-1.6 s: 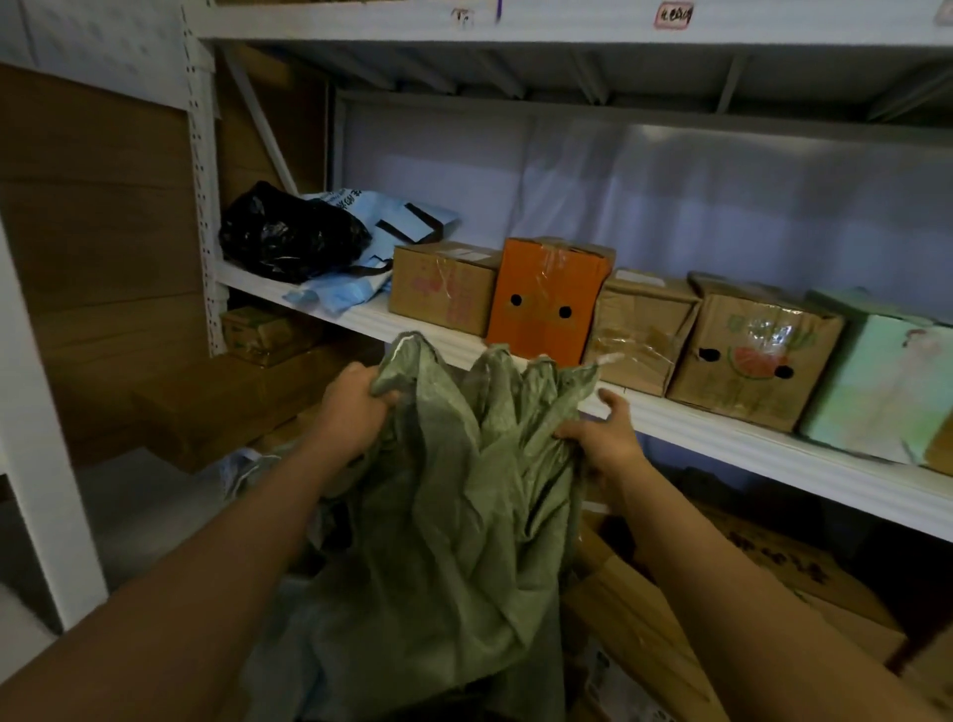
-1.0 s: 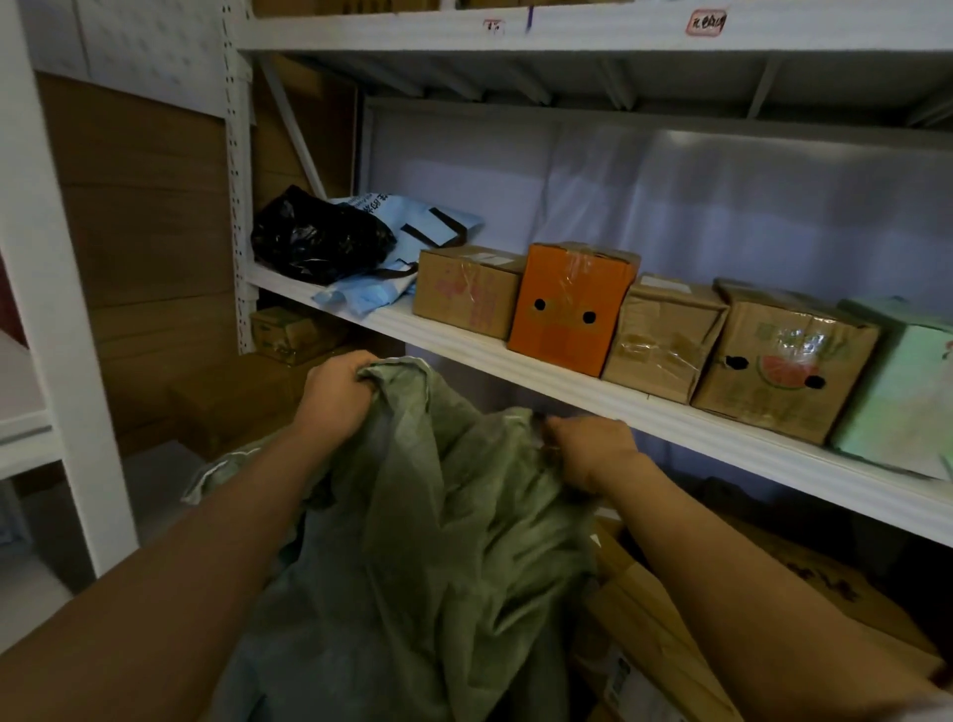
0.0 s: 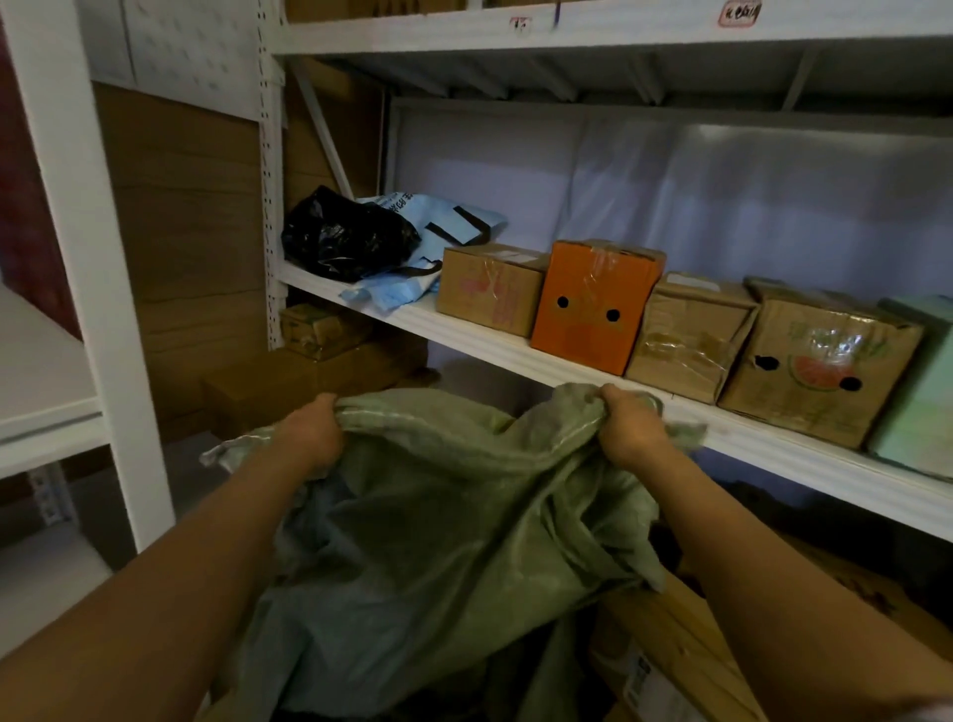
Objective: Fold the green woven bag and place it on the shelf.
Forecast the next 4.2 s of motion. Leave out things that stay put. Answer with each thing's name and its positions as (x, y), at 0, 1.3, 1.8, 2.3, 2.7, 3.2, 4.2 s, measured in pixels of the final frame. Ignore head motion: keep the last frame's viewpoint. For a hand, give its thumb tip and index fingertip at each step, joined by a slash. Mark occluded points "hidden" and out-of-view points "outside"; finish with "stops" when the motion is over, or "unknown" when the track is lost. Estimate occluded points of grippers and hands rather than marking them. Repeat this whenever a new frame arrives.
green woven bag: (447, 536) (465, 502) (471, 505) (461, 511) (464, 476) (474, 492) (456, 494)
left hand: (345, 422)/(337, 406) (460, 329)/(468, 366) (436, 408)/(453, 388) (466, 372)/(428, 364) (340, 345)/(343, 346) (416, 413)/(407, 367) (469, 319)/(473, 346)
right hand: (607, 412)/(593, 400) (488, 408)/(480, 380) (491, 415)/(522, 311) (539, 367)/(541, 385) (531, 346)/(545, 324) (565, 375)/(581, 380) (488, 345)/(498, 340)

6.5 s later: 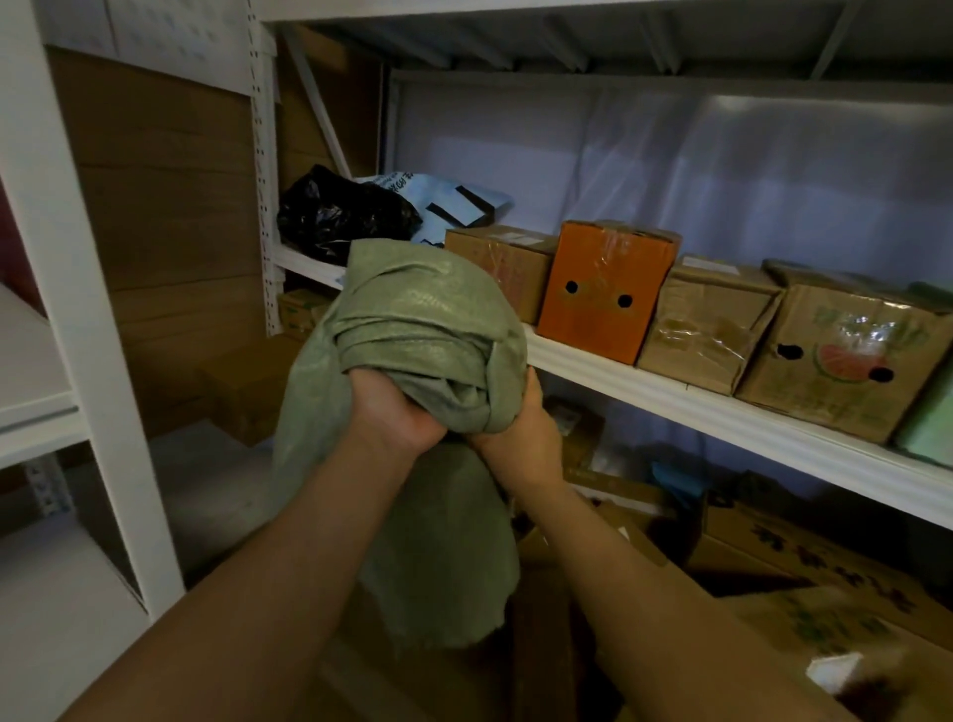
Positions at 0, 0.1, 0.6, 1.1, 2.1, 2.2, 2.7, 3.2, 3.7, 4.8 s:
green woven bag: (417, 395) (422, 409) (464, 426) (466, 406) (409, 394) (421, 395) (440, 380) (479, 429) (470, 438) (394, 458)
left hand: (379, 351)/(421, 346) (404, 339)/(443, 337) (385, 382)/(313, 378) (526, 482)/(484, 433) (403, 373)/(419, 392) (394, 385)/(428, 399) (385, 390)/(441, 402) (376, 409)/(331, 419) (406, 405)/(441, 432) (383, 464)/(372, 470)
right hand: (450, 406)/(517, 350) (499, 394)/(516, 373) (559, 399)/(554, 394) (520, 393)/(531, 377) (442, 410)/(452, 424) (446, 405)/(483, 436) (482, 390)/(472, 441) (512, 419)/(535, 414) (501, 415)/(490, 409) (405, 450)/(419, 460)

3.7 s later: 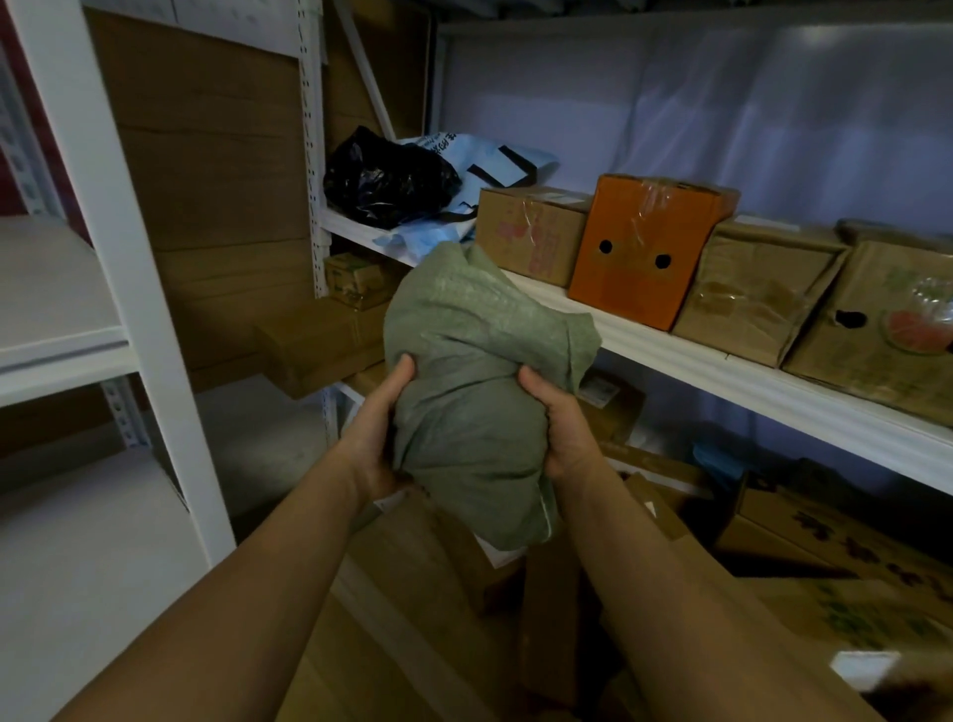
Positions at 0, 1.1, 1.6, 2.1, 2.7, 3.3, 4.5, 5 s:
green woven bag: (476, 390) (413, 410) (364, 358) (385, 396) (409, 410) (453, 454) (453, 470) (467, 469)
flat cardboard box with white label: (488, 566) hidden (466, 525) (499, 538) (506, 575) stops
left hand: (413, 352)/(453, 384) (401, 415)/(394, 422) (348, 376)/(303, 376) (369, 403)/(322, 405) (392, 420)/(355, 420) (449, 465)/(399, 474) (460, 538)/(467, 463) (461, 535)/(479, 460)
right hand: (506, 367)/(497, 362) (425, 404)/(440, 416) (481, 466)/(482, 462) (429, 509)/(456, 476) (509, 405)/(508, 402) (463, 469)/(470, 439) (475, 515)/(477, 469) (491, 484)/(492, 463)

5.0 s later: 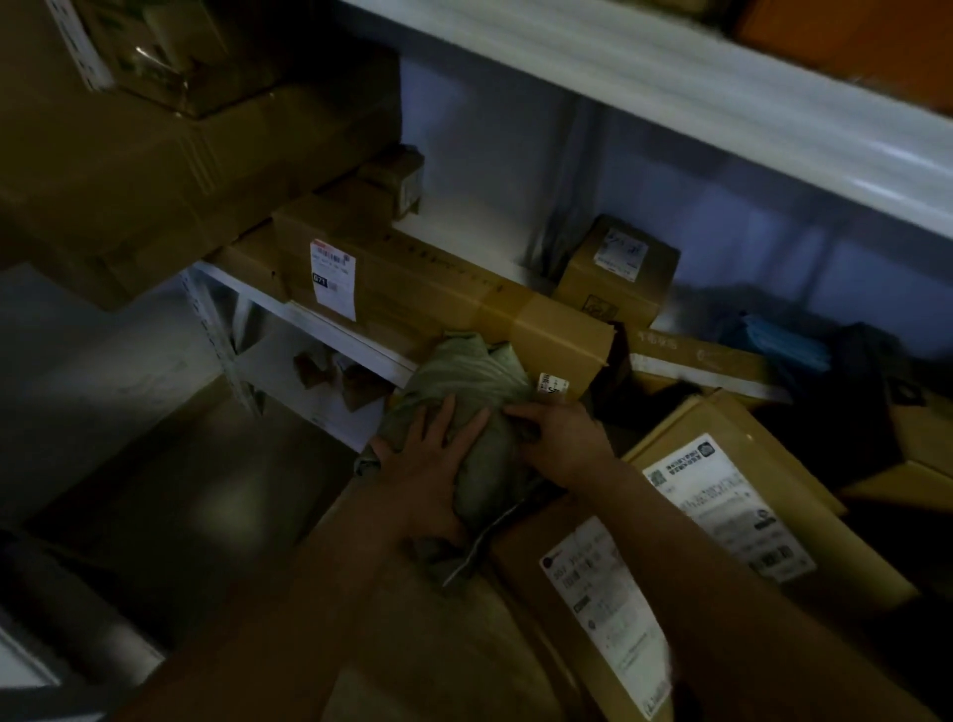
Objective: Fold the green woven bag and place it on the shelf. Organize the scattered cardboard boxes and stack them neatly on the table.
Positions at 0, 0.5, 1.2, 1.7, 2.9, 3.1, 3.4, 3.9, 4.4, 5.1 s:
green woven bag: (469, 432) (478, 427) (447, 482) (443, 469) (458, 453) (452, 457) (430, 456) stops
long taped cardboard box with side label: outside outside outside outside outside outside outside outside (762, 701) (546, 698)
left hand: (472, 535)/(485, 408) (488, 517)/(455, 376) (417, 416)/(387, 421) (422, 448)/(405, 379) (516, 505)/(462, 375) (576, 513)/(519, 427) (713, 587)/(720, 633) outside outside outside/(438, 687)
right hand: (509, 444)/(501, 402) (566, 391)/(559, 368) (501, 465)/(521, 423) (519, 394)/(546, 410) (586, 467)/(572, 444) (653, 503)/(642, 509) (836, 587)/(810, 593) outside outside outside

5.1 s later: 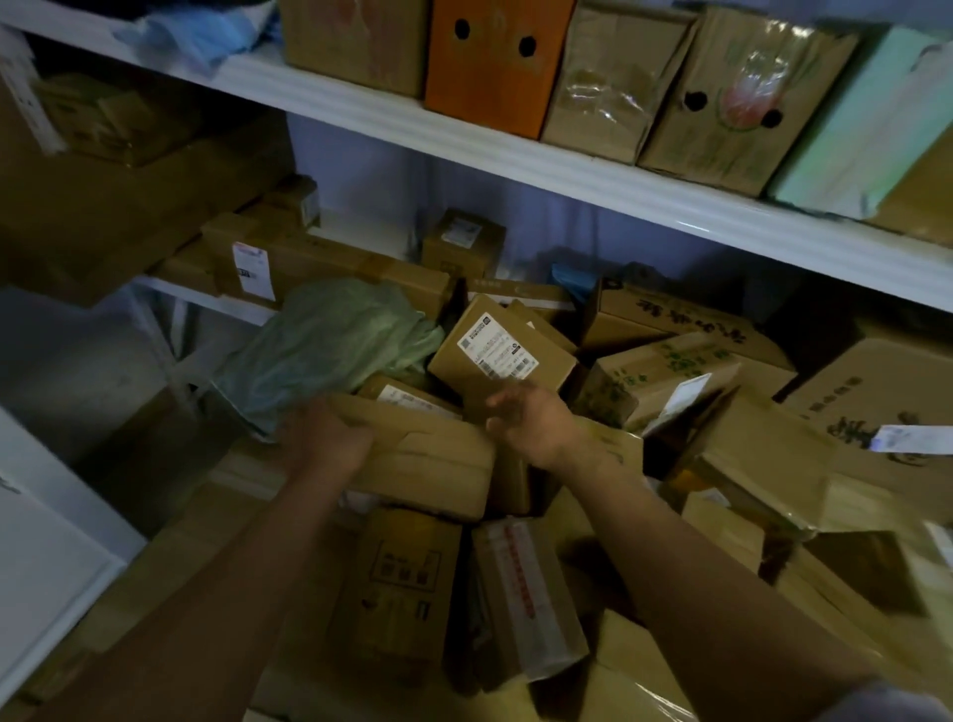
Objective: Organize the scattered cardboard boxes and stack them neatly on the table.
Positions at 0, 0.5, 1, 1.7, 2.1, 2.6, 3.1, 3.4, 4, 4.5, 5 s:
cardboard box with yellow tape: (756, 462) (756, 462) (756, 462) (812, 460) (818, 474) (893, 507) stops
cardboard box with green print: (658, 383) (658, 383) (658, 383) (658, 383) (658, 383) (701, 403) (830, 438) (842, 445) (826, 460) stops
small cardboard box with QR code: (610, 451) (610, 451) (610, 451) (610, 451) (610, 451) (610, 451) (610, 451) (610, 451) (631, 517) (668, 592) (633, 537)
narrow cardboard box with clear tape: (722, 533) (722, 533) (722, 533) (722, 533) (722, 533) (722, 533) (722, 533) (722, 533) (713, 549) (729, 551) (730, 551)
left hand: (369, 424)/(326, 407) (582, 443)/(561, 406) (724, 494)/(692, 472) (761, 466)/(751, 433) (785, 447)/(785, 424) (711, 419)/(656, 355) (853, 479)/(811, 452) (694, 451)/(645, 403) (653, 534)/(610, 439) (685, 535)/(669, 522) (640, 482)/(567, 446)
right hand: (486, 420)/(483, 403) (659, 535)/(661, 490) (790, 509)/(784, 491) (821, 458)/(832, 458) (851, 477)/(845, 484) (783, 440)/(775, 433) (819, 431)/(855, 420) (782, 433)/(787, 413) (727, 513)/(713, 462) (734, 541)/(768, 492) (720, 505)/(777, 481)

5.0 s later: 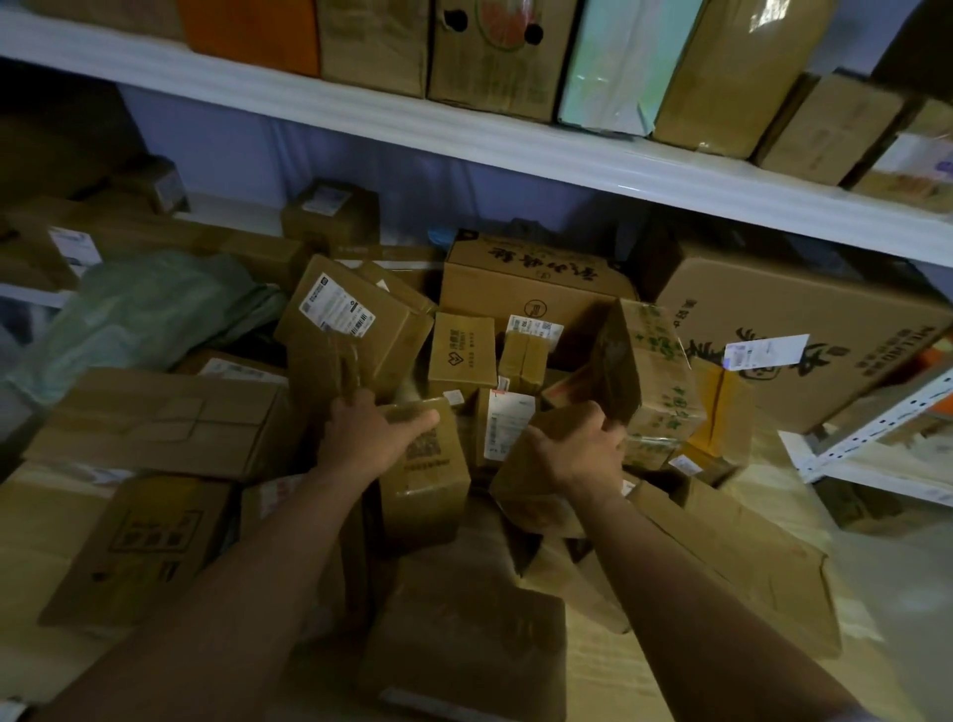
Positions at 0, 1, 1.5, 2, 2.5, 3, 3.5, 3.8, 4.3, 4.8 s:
cardboard box with yellow tape: (715, 420) (715, 420) (715, 420) (715, 420) (715, 420) (725, 417) (703, 409) (731, 427) (728, 448) (729, 443)
small cardboard box with QR code: (421, 469) (431, 505) (431, 505) (431, 505) (431, 505) hidden hidden hidden hidden hidden
narrow cardboard box with clear tape: (543, 473) (430, 412) (431, 430) (431, 430) (431, 430) (431, 430) (431, 430) (431, 430) (431, 430) hidden
plain cardboard box with flap seam: (737, 563) (737, 563) (737, 563) (737, 563) (656, 570) (726, 576) stops
tall dark taped cardboard box: (325, 380) (330, 396) (373, 427) (376, 428) (381, 429) hidden hidden hidden hidden hidden
cardboard box with barcode shipping label: (350, 316) (350, 316) (343, 331) (335, 336) (335, 336) (335, 336) (335, 336) (335, 336) (335, 336) hidden
left hand: (436, 416)/(378, 391) (362, 359)/(344, 348) (400, 345)/(359, 350) (498, 370)/(486, 371) (619, 416)/(613, 410) (759, 391)/(745, 370) (756, 436)/(698, 413) (751, 413)/(740, 412) (731, 415)/(705, 400) (758, 448)/(707, 399)
right hand: (528, 429)/(587, 401) (409, 384)/(442, 347) (449, 380)/(451, 383) (551, 398)/(555, 408) (653, 477)/(653, 491) (767, 450)/(768, 435) (763, 437)/(740, 449) (798, 408)/(786, 410) (817, 420)/(811, 417) (804, 444)/(807, 456)

